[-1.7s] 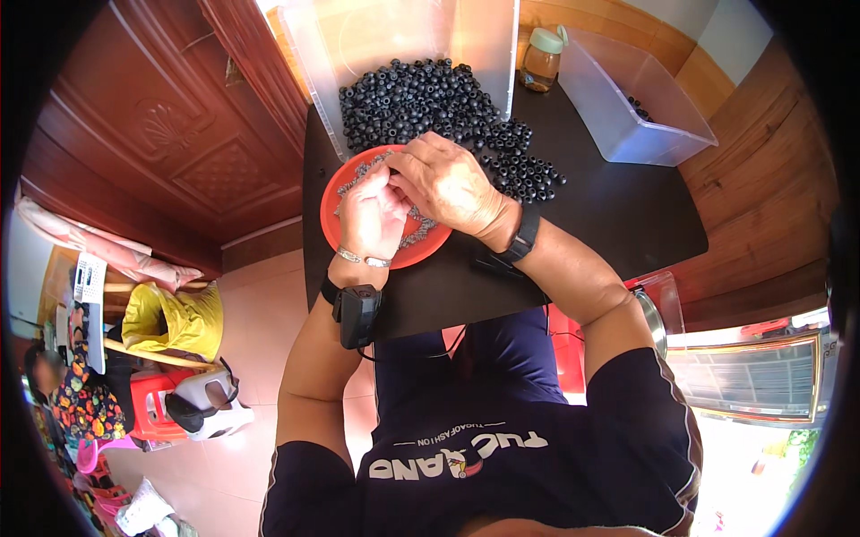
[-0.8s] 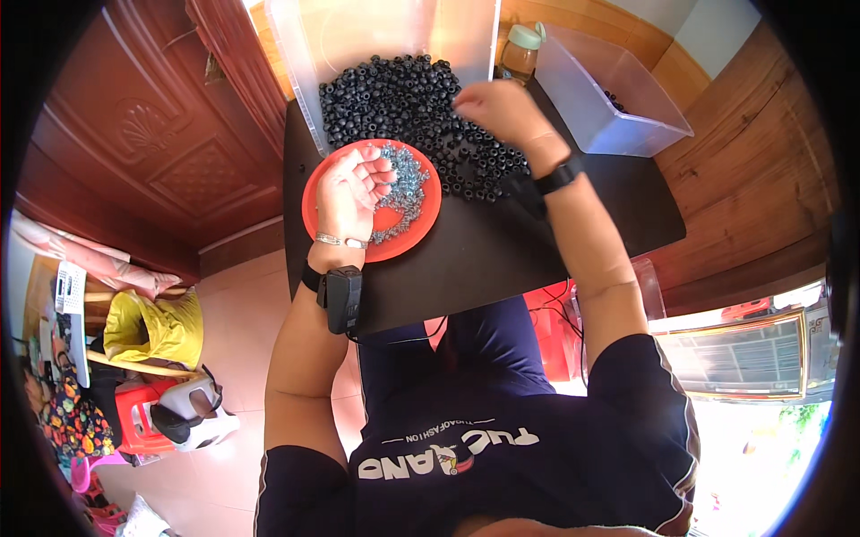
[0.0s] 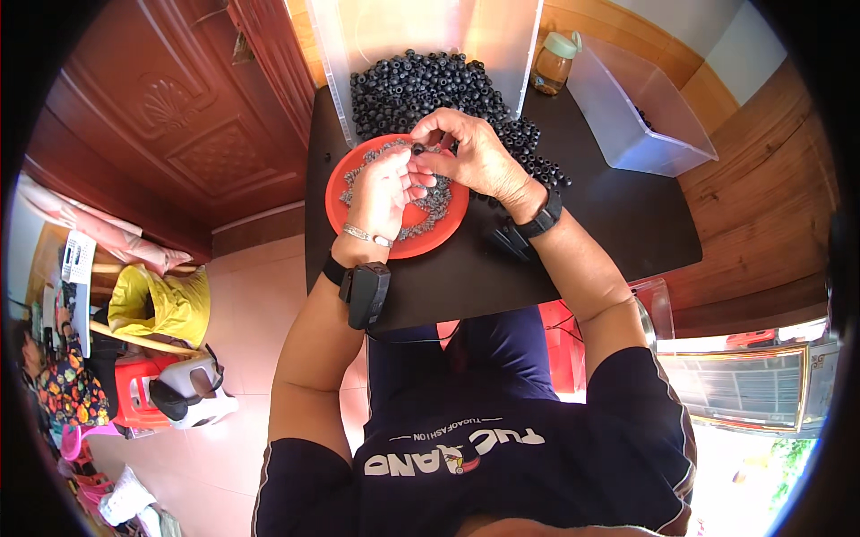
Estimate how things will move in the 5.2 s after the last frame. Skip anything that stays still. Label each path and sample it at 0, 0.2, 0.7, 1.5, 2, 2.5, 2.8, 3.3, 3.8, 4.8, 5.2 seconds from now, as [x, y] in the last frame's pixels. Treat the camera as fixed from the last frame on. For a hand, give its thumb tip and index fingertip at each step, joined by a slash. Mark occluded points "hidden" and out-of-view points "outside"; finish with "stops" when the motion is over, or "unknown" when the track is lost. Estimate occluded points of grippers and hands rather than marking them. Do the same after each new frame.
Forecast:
black plastic bead: [418, 149] [417, 147] [411, 145] [378, 138] [410, 149] [414, 151] [422, 158] [408, 151] [408, 148] [401, 149] [414, 155]
left hand: [401, 150]/[418, 152] [404, 154]/[416, 151] [396, 148]/[416, 146] [364, 136]/[382, 142] [395, 148]/[414, 153] [400, 151]/[419, 156] [410, 155]/[426, 160] [393, 148]/[411, 152] [394, 147]/[412, 150] [386, 147]/[404, 154] [399, 152]/[413, 157]
right hand: [419, 160]/[418, 138] [421, 160]/[417, 141] [416, 154]/[413, 142] [416, 213]/[425, 199] [431, 126]/[422, 128] [421, 142]/[417, 145] [422, 141]/[419, 145] [417, 160]/[421, 144] [427, 147]/[424, 128] [481, 139]/[483, 136] [454, 122]/[440, 126]

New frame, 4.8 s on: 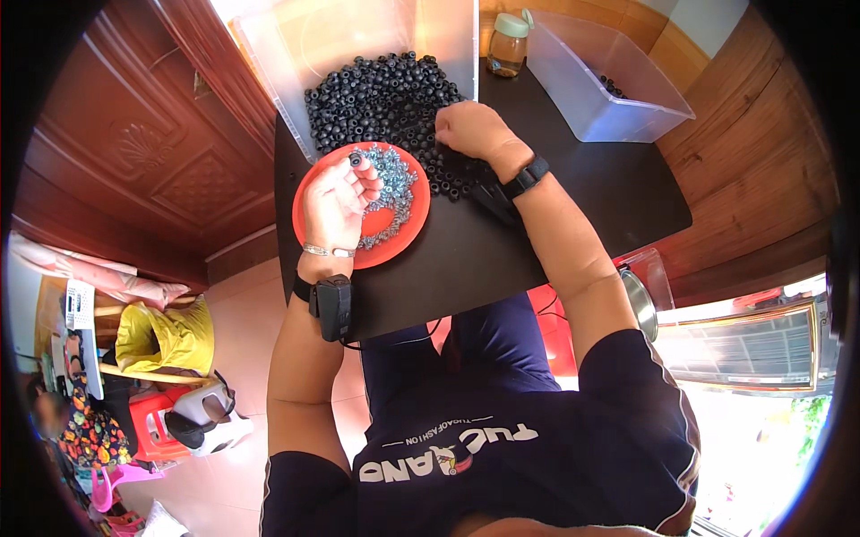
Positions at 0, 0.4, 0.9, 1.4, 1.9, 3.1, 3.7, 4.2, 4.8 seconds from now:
black plastic bead: [356, 160] [369, 163] [375, 164] [375, 164] hidden hidden hidden hidden hidden
black plastic bead: hidden [396, 129] [377, 147] [375, 155] hidden hidden hidden hidden hidden
left hand: [341, 160]/[360, 164] [354, 163]/[370, 165] [357, 162]/[377, 164] [360, 162]/[380, 166] [349, 159]/[368, 155] [340, 163]/[364, 155] [337, 159]/[351, 160] [342, 157]/[361, 158] [363, 163]/[381, 165]
right hand: [441, 135]/[444, 131] [403, 125]/[390, 130] [384, 141]/[370, 147] [381, 151]/[365, 155] [372, 174]/[362, 149] [386, 122]/[387, 101] [450, 76]/[446, 71] [431, 132]/[431, 124] [381, 181]/[367, 152]

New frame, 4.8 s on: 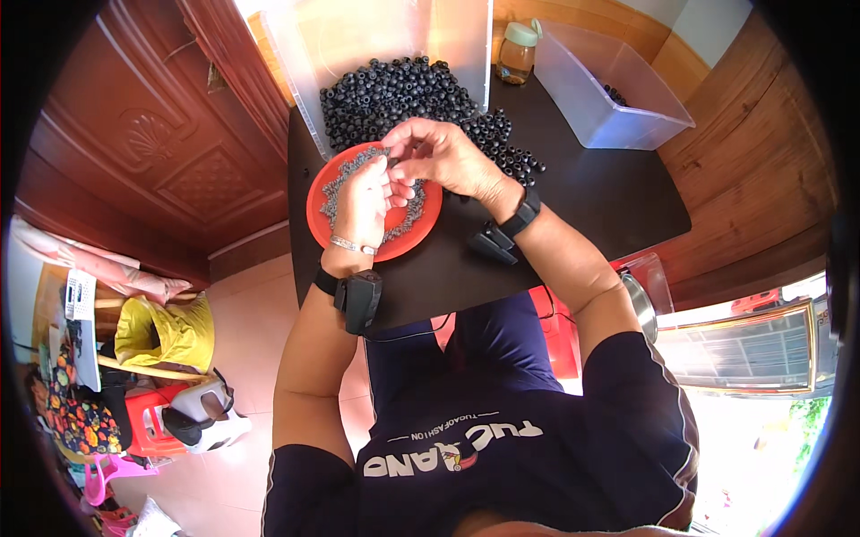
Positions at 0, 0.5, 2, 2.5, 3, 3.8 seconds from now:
black plastic bead: [390, 160] [389, 159] [400, 161] [399, 163] [396, 163] [407, 141]
left hand: [379, 159]/[396, 163] [372, 156]/[389, 151] [384, 160]/[400, 160] [380, 159]/[399, 157] [378, 158]/[402, 155] [401, 162]/[417, 164]
right hand: [397, 176]/[385, 149] [402, 174]/[390, 145] [402, 175]/[398, 155] [400, 178]/[395, 156] [402, 175]/[392, 155] [420, 145]/[412, 133]

